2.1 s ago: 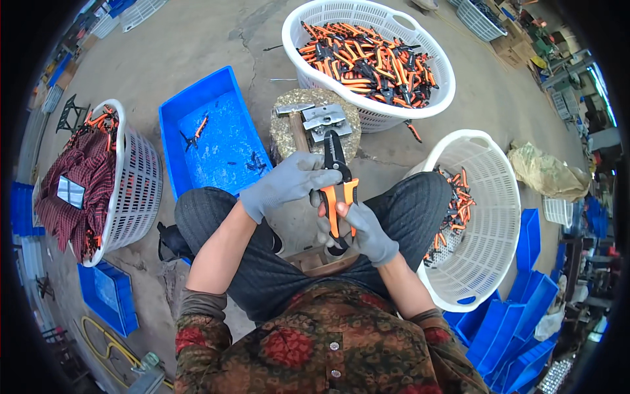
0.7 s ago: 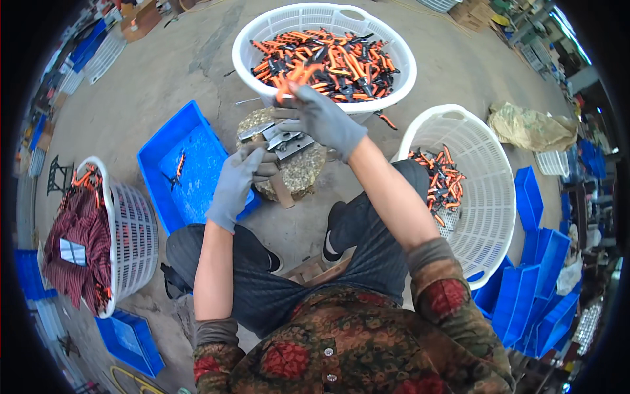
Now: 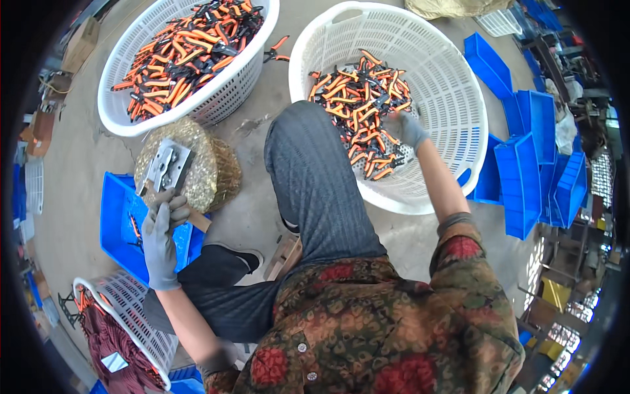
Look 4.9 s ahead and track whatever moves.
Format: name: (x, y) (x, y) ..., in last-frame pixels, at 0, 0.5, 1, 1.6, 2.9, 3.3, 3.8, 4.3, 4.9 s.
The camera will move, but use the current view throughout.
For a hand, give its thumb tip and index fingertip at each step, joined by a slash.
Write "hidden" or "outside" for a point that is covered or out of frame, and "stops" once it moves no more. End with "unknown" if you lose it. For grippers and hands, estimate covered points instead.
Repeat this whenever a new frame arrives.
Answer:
orange and black wire stripper: hidden hidden (373, 63) (184, 187) (181, 251) (178, 254) (173, 149) (191, 142) hidden
left hand: (160, 204)/(170, 192) (166, 191)/(177, 183) (166, 198)/(180, 182) (177, 237)/(207, 249) (185, 274)/(189, 217) (174, 264)/(167, 212) (124, 230)/(130, 208) (124, 230)/(133, 208) (127, 226)/(136, 207)
right hand: (394, 109)/(384, 114) (355, 119)/(351, 126) (407, 112)/(389, 123) (230, 191)/(226, 199) (198, 262)/(199, 277) (194, 270)/(199, 271) (173, 156)/(184, 144) (200, 157)/(210, 153) (169, 21)/(160, 45)

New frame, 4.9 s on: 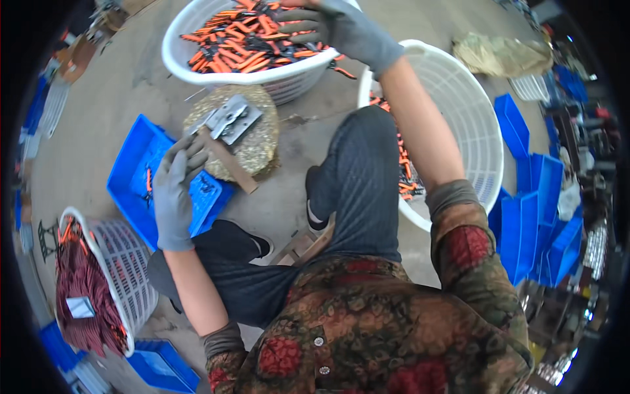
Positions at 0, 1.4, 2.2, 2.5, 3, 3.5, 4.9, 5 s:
orange and black wire stripper: hidden hidden hidden (427, 84) (223, 118) (219, 112) (93, 217) (101, 194)
left hand: (183, 150)/(195, 139) (213, 133)/(218, 127) (206, 136)/(215, 129) (236, 140)/(244, 127) (223, 163)/(234, 171) (206, 171)/(221, 187) (76, 211)/(84, 195) (85, 190)/(95, 184)
right hand: outside/(295, 9) (360, 116)/(363, 115) (392, 109)/(386, 108) (428, 102)/(422, 95) (238, 153)/(231, 144) (253, 130)/(223, 138) (153, 186)/(153, 187) (181, 187)/(181, 182)

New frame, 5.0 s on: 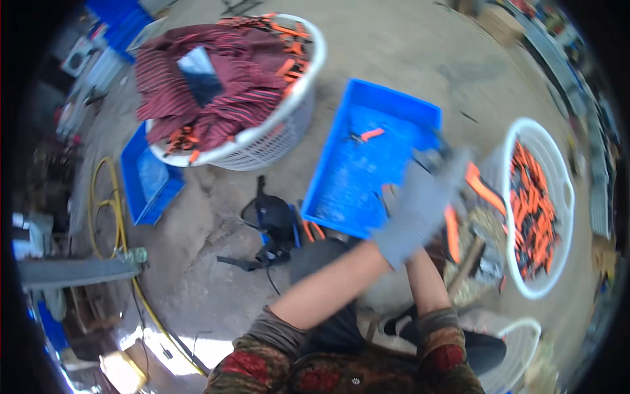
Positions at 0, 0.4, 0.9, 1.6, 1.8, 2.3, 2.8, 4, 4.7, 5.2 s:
orange and black wire stripper: (459, 185) (463, 196) (425, 148) (531, 255) (529, 251) (532, 251) (526, 250) (519, 247) (524, 261) (522, 266)
small metal coil spring: hidden hidden hidden (532, 265) hidden hidden hidden (523, 262) (520, 256) (517, 263)
left hand: (459, 151)/(460, 164) (464, 170)/(472, 178) (405, 111)/(432, 120) (544, 226)/(543, 230) (545, 232)/(540, 223) (549, 227)/(548, 225) (541, 221)/(543, 229) (532, 221)/(531, 231) (537, 232)/(538, 251) (539, 236)/(537, 249)
right hand: (382, 186)/(383, 181) (369, 196)/(371, 190) (406, 207)/(405, 202) (538, 274)/(538, 266) (538, 277)/(536, 264) (501, 275)/(529, 252) (497, 279)/(515, 247) (532, 268)/(531, 264) (526, 264)/(522, 260) (527, 264)/(524, 254)

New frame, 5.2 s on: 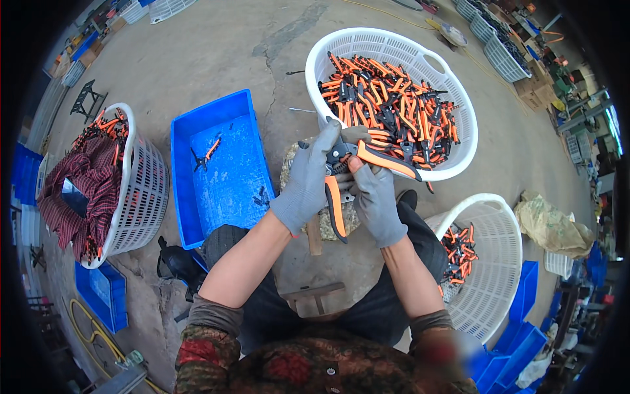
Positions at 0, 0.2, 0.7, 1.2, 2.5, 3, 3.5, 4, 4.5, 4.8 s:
orange and black wire stripper: (345, 164) (341, 163) (330, 149) (361, 137) (333, 187) (363, 193) (359, 191) hidden hidden hidden
left hand: (330, 121)/(360, 133) (327, 121)/(357, 133) (305, 135)/(322, 138) (341, 181)/(342, 210) (307, 185)/(321, 143) (243, 120)/(268, 114) (247, 118)/(274, 116) (256, 116)/(280, 115) (297, 134)/(311, 133) (307, 143)/(316, 142)
right hand: (354, 157)/(345, 151) (353, 156)/(343, 154) (368, 159)/(356, 187) (376, 151)/(334, 149) (356, 193)/(320, 204) (362, 193)/(370, 197) (365, 199)/(356, 214) (458, 164)/(431, 157) (474, 287)/(468, 281) (424, 271)/(422, 273)

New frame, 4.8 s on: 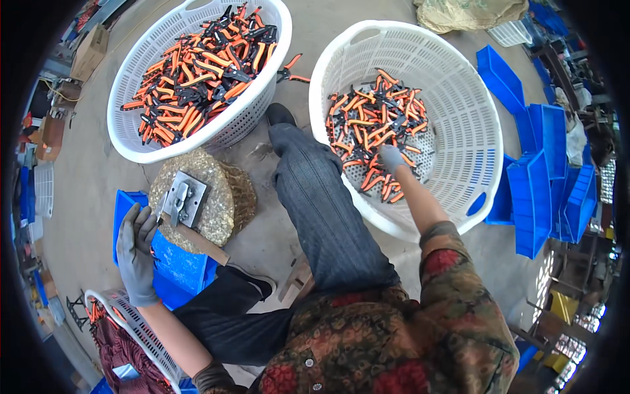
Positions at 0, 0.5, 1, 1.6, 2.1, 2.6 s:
orange and black wire stripper: hidden hidden (346, 113) (142, 249) (156, 202) (153, 202)
left hand: (123, 224)/(136, 205) (131, 208)/(145, 191) (161, 224)/(177, 192) (120, 253)/(146, 246) (178, 247)/(205, 249) (182, 246)/(203, 247)
right hand: (376, 148)/(377, 151) (381, 147)/(384, 149) (348, 184)/(356, 169) (158, 235)/(178, 241) (155, 197)/(152, 210) (146, 220)/(142, 224)

